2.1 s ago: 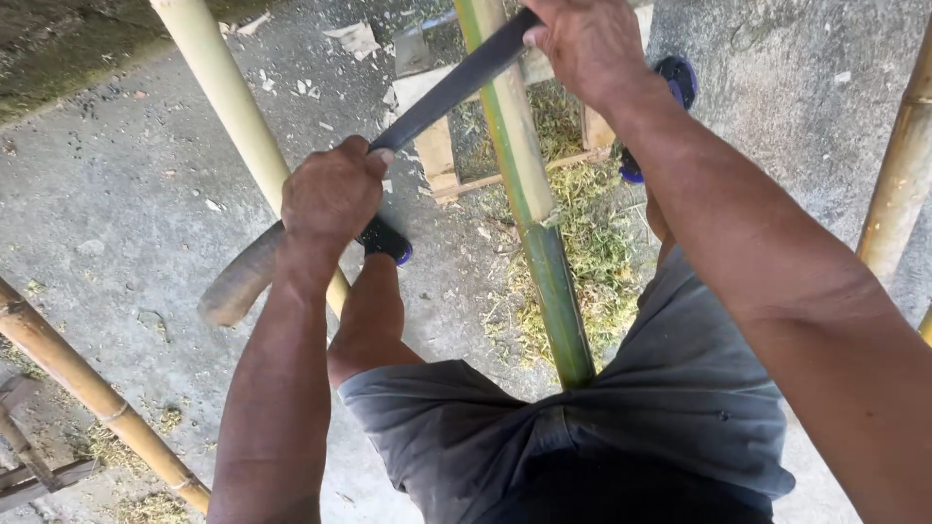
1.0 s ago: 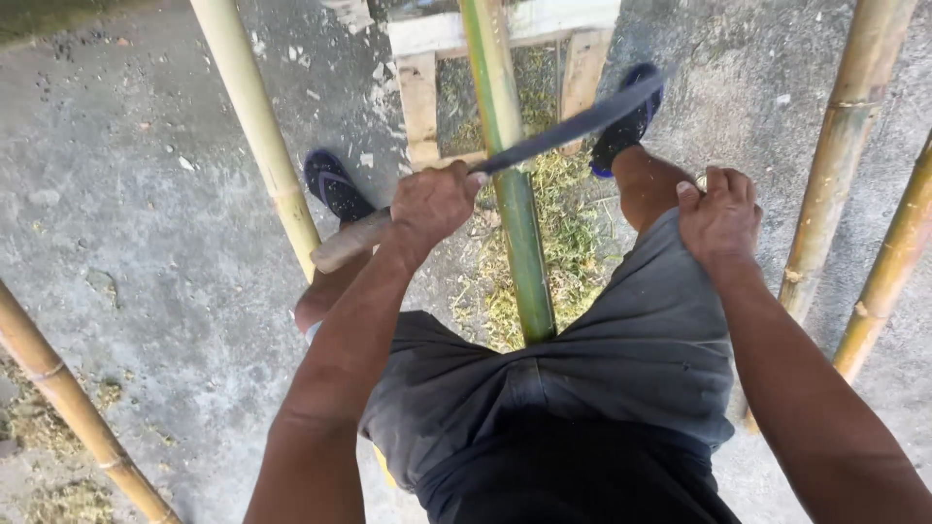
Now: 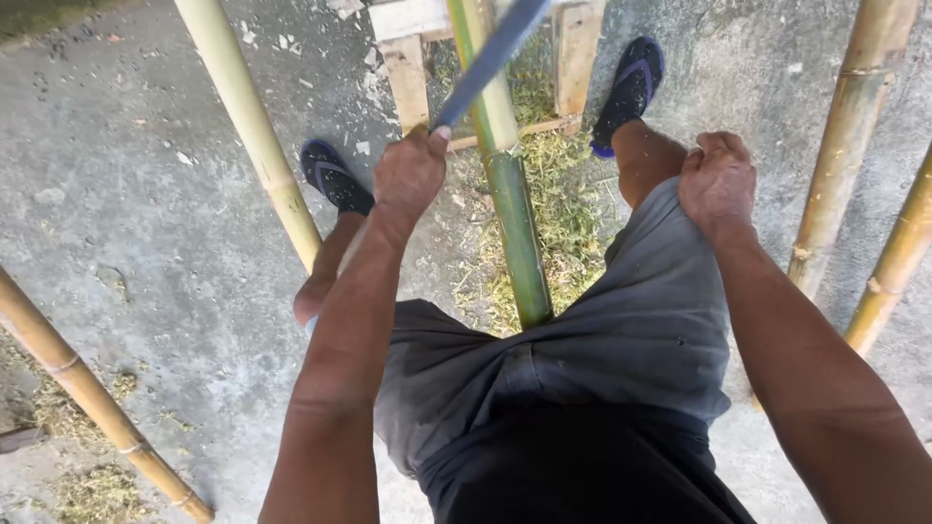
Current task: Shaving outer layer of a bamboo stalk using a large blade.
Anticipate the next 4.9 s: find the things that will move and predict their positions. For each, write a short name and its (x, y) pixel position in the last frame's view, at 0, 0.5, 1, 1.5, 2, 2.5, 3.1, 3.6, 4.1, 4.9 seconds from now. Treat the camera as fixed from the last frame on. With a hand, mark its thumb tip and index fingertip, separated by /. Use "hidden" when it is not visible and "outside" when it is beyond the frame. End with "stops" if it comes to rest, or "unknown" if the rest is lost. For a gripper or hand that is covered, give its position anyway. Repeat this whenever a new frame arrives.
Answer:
machete with wooden handle: (454, 108) (473, 152) (480, 156) (475, 149) (471, 142) (475, 138) (507, 177) (484, 191) (405, 263) (420, 218)
partly shaved green bamboo stalk: (501, 157) (501, 157) (501, 157) (501, 157) (501, 157) (501, 157) (501, 157) (501, 157) (529, 149) (531, 177)
left hand: (457, 148)/(441, 162) (461, 161)/(434, 177) (479, 164)/(451, 173) (471, 162)/(447, 174) (477, 159)/(448, 171) (472, 163)/(446, 170) (482, 176)/(455, 191) (474, 217)/(453, 225) (418, 322)/(417, 313) (474, 347)/(452, 313)
right hand: (700, 152)/(703, 142) (701, 154)/(701, 145) (701, 158)/(701, 148) (699, 160)/(701, 148) (701, 154)/(700, 144) (704, 153)/(705, 144) (706, 147)/(706, 138) (707, 156)/(711, 144) (526, 240)/(554, 191) (519, 253)/(527, 234)

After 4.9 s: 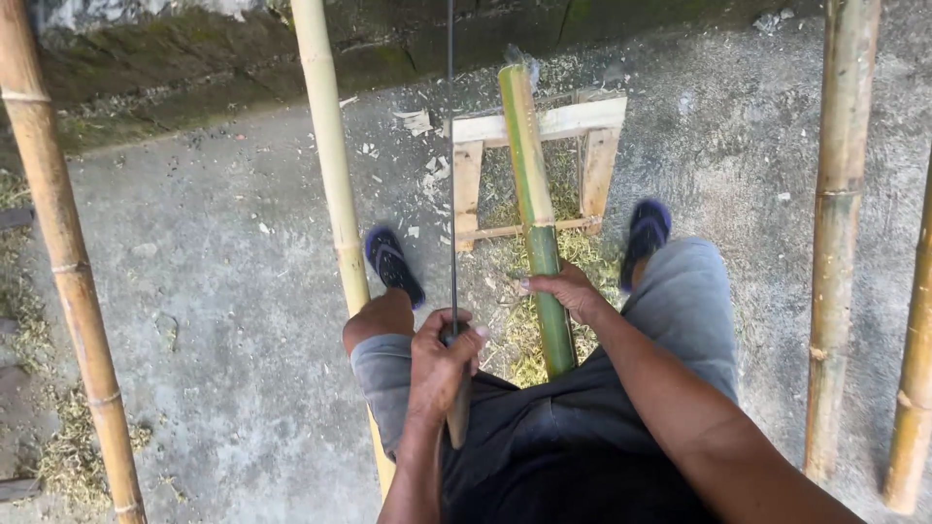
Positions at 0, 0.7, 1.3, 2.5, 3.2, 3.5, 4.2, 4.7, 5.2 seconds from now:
machete with wooden handle: (453, 218) (468, 157) (487, 139) (489, 97) (483, 48) (485, 68) (487, 28) (488, 30) (487, 50)
partly shaved green bamboo stalk: (537, 226) (521, 203) (520, 152) stops
left hand: (485, 329)/(468, 304) (446, 226)/(419, 210) (434, 173)/(416, 165) (430, 129)/(411, 127) (423, 80)/(406, 77) (428, 101)/(407, 102) (439, 60)/(407, 74) (438, 62)/(407, 74) (430, 60)/(409, 68)
right hand: (525, 279)/(532, 267) (519, 232)/(545, 211) (603, 73)/(600, 89) (607, 47)/(588, 59) outside/(585, 13) (603, 11)/(579, 25) outside outside outside/(588, 8)

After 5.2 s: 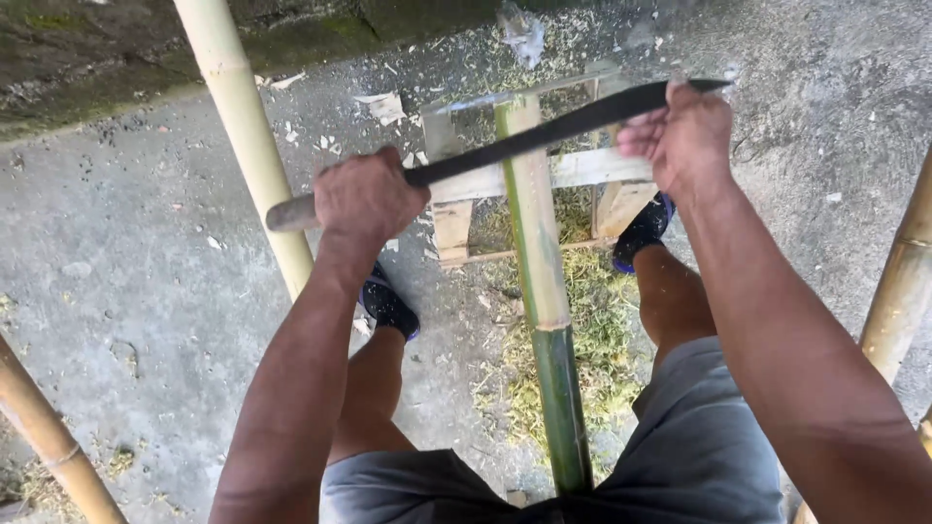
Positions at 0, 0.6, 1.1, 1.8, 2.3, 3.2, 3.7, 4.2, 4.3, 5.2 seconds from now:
machete with wooden handle: (501, 150) (491, 147) (490, 116) (504, 137) (523, 148) (498, 186) (507, 115) (508, 147) (505, 118) (512, 135)
left hand: (423, 170)/(394, 174) (433, 168)/(391, 177) (438, 160)/(394, 177) (415, 189)/(396, 189) (431, 204)/(411, 187) (422, 203)/(400, 192) (427, 179)/(398, 182) (427, 194)/(402, 183) (425, 187)/(397, 184) (420, 189)/(400, 170)
right hand: (681, 70)/(647, 90) (669, 73)/(637, 87) (670, 64)/(640, 78) (679, 65)/(652, 85) (680, 62)/(639, 84) (681, 103)/(645, 128) (674, 53)/(634, 70) (676, 68)/(639, 88) (675, 62)/(635, 83) (667, 73)/(629, 98)

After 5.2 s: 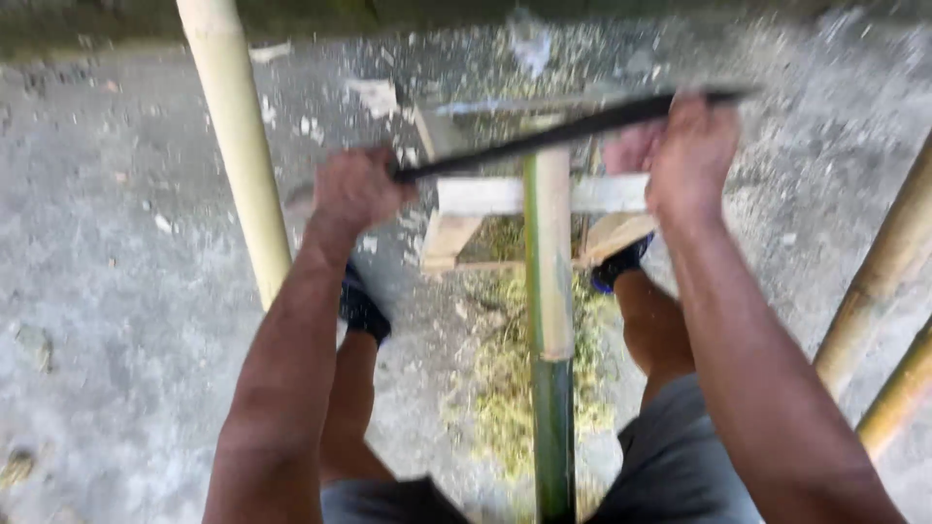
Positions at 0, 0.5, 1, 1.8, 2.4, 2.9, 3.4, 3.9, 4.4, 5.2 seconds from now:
machete with wooden handle: (517, 147) (509, 131) (475, 148) (478, 166) (478, 151) (475, 159) (474, 140) (483, 229) (465, 163) (455, 185)
left hand: (413, 193)/(392, 171) (421, 189)/(394, 174) (433, 187)/(401, 202) (442, 202)/(401, 218) (443, 185)/(402, 204) (423, 203)/(383, 220) (421, 177)/(385, 182) (426, 262)/(393, 278) (424, 210)/(391, 223) (426, 213)/(390, 223)
right hand: (682, 101)/(643, 123) (689, 79)/(654, 99) (616, 108)/(622, 68) (588, 146)/(604, 124) (592, 126)/(599, 104) (579, 145)/(592, 125) (569, 121)/(580, 109) (573, 217)/(586, 192) (575, 142)/(589, 116) (567, 144)/(577, 110)

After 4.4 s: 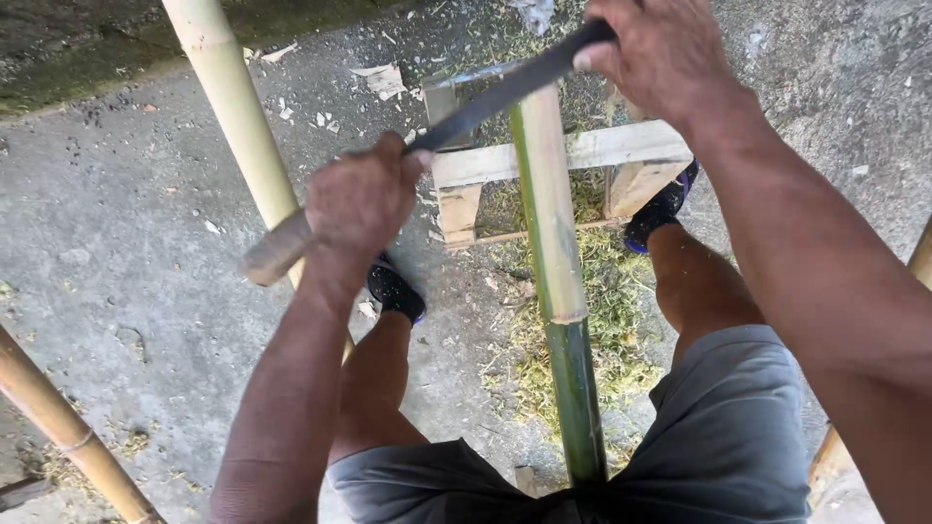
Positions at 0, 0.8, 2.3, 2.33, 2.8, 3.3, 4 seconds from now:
machete with wooden handle: (466, 118) (458, 142) (460, 146) (455, 133) (491, 265) (454, 87) (450, 94)
left hand: (428, 169)/(400, 187) (429, 171)/(397, 186) (427, 186)/(403, 206) (426, 173)/(401, 194) (447, 288)/(426, 295) (413, 136)/(389, 148) (386, 125)/(362, 139)
right hand: (579, 81)/(593, 52) (572, 85)/(581, 48) (569, 93)/(573, 44) (566, 77)/(571, 26) (592, 229)/(601, 184) unknown

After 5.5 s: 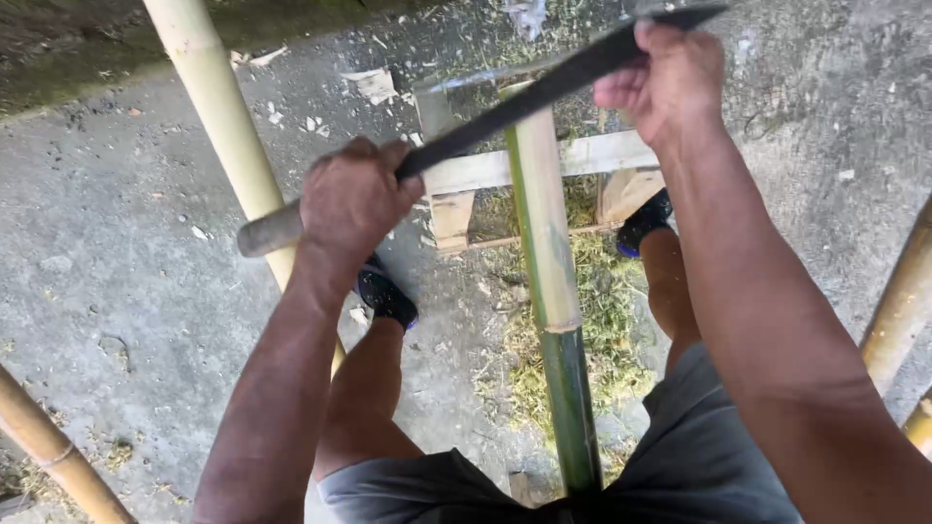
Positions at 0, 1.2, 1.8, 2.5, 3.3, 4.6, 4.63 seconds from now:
machete with wooden handle: (488, 124) (529, 207) (447, 318) (477, 491) outside outside outside
left hand: (419, 195)/(407, 178) (438, 258)/(430, 251) (482, 412)/(490, 404) outside outside outside outside
right hand: (647, 45)/(631, 54) (661, 105)/(664, 94) (533, 314)/(528, 271) (603, 509)/(594, 464) outside outside outside

